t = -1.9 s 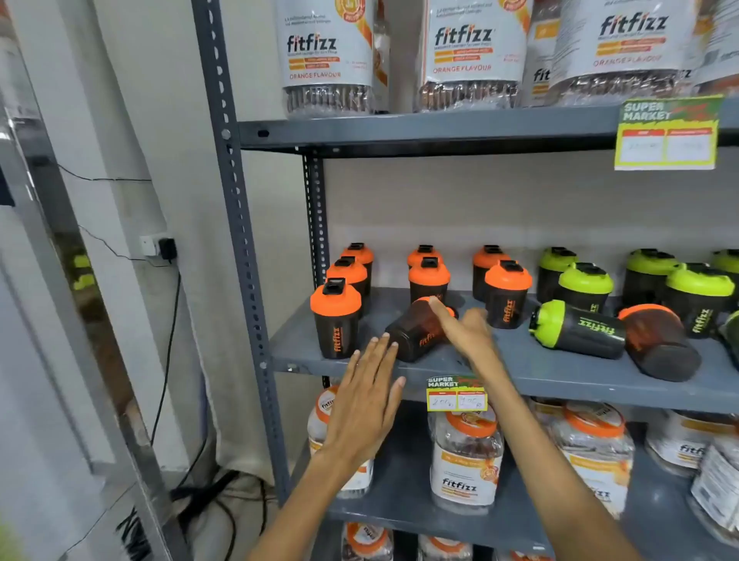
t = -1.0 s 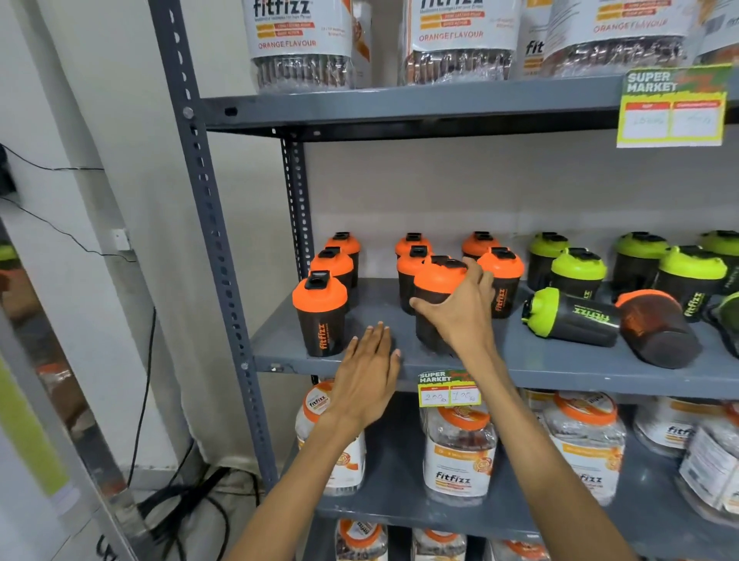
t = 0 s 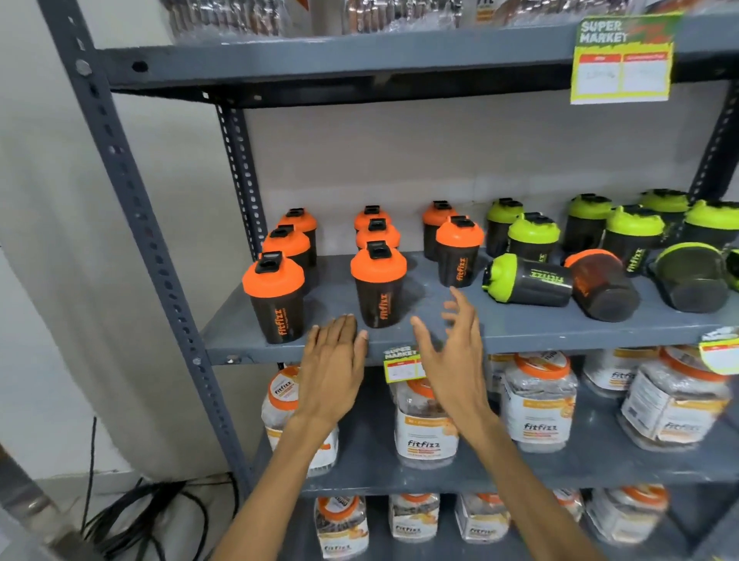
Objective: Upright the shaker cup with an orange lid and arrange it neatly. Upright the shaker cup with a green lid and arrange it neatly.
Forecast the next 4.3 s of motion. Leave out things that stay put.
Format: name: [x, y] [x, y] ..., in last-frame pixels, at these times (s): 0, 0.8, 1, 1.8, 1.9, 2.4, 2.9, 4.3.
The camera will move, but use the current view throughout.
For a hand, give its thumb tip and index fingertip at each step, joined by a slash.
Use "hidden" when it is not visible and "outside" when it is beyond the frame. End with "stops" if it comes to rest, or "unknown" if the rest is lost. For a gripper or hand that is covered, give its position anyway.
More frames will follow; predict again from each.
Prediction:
black shaker cup with orange lid: [602, 285] [604, 285] [611, 287] [482, 270] [464, 280] stops
black shaker cup with green lid: [528, 281] [528, 281] [528, 281] [528, 281] [528, 281] [528, 281] [524, 279] [562, 272]
left hand: [360, 335]/[352, 319] [482, 317]/[466, 315] [482, 320]/[465, 316] [458, 332]/[433, 312] [456, 333]/[432, 313] [457, 334]/[433, 313] [541, 338]/[524, 318] [557, 333]/[528, 312]
right hand: [417, 320]/[453, 287] [583, 292]/[617, 256] [595, 292]/[619, 269] [486, 312]/[495, 256] [468, 317]/[478, 263] [472, 330]/[485, 281] [528, 295]/[526, 253] [600, 295]/[634, 272]

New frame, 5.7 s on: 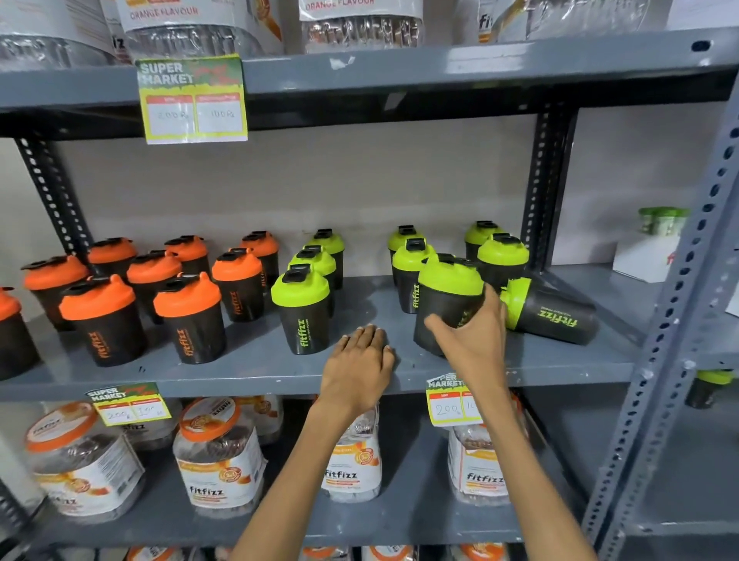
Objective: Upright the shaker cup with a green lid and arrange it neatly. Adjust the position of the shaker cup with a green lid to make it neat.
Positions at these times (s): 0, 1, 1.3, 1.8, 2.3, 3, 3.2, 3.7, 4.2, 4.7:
black shaker cup with green lid: [447, 305] [421, 307] [421, 307] [421, 307] [421, 307] [429, 303] stops
black shaker cup with green lid: [550, 311] [533, 312] [529, 313] [523, 304] [528, 304] [537, 296] [541, 300] [537, 303] stops
left hand: [385, 346]/[381, 329] [385, 347]/[379, 324] [384, 347]/[379, 325] [383, 346]/[379, 324] [401, 339]/[360, 310] [459, 331]/[402, 306] [463, 332]/[409, 306] [461, 335]/[406, 309] stops
right hand: [429, 318]/[479, 283] [528, 347]/[528, 280] [524, 342]/[528, 286] [512, 310]/[542, 277] [526, 335]/[586, 304] [512, 328]/[551, 308] [515, 330]/[554, 311] [511, 331]/[549, 311] [506, 336]/[555, 311] [510, 338]/[553, 313]

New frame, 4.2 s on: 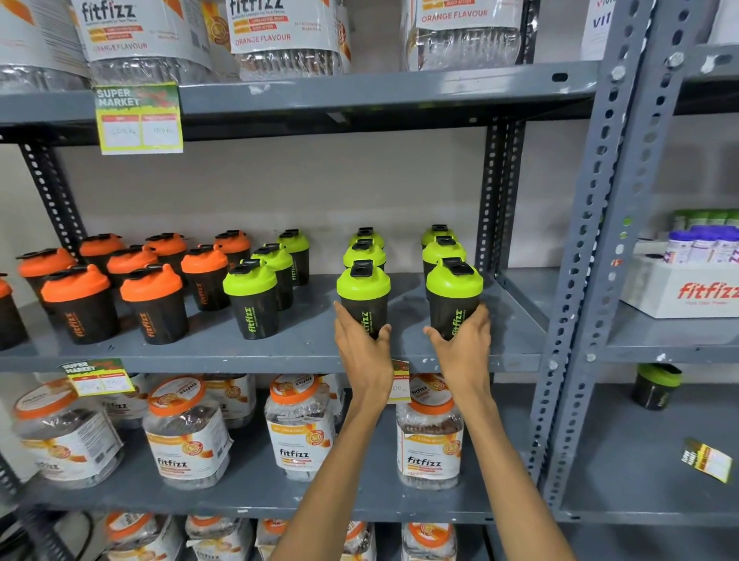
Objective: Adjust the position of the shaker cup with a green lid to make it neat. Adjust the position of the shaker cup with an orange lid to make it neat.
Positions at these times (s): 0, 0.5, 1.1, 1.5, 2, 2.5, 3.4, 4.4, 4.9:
black shaker cup with orange lid: [7, 315] [7, 315] [7, 315] [7, 315] [7, 315] [7, 315] [7, 315] [23, 310] [24, 309]
left hand: [386, 326]/[336, 302] [384, 324]/[334, 301] [280, 355]/[254, 331] [161, 327]/[100, 313] [171, 326]/[134, 302] [178, 329]/[147, 304] [181, 330]/[124, 305] outside outside
right hand: [427, 327]/[473, 306] [431, 329]/[472, 308] [352, 355]/[372, 336] [227, 325]/[279, 301] [227, 324]/[270, 301] [228, 331]/[269, 305] [204, 334]/[263, 304] [45, 330]/[100, 302] [52, 335]/[96, 308]

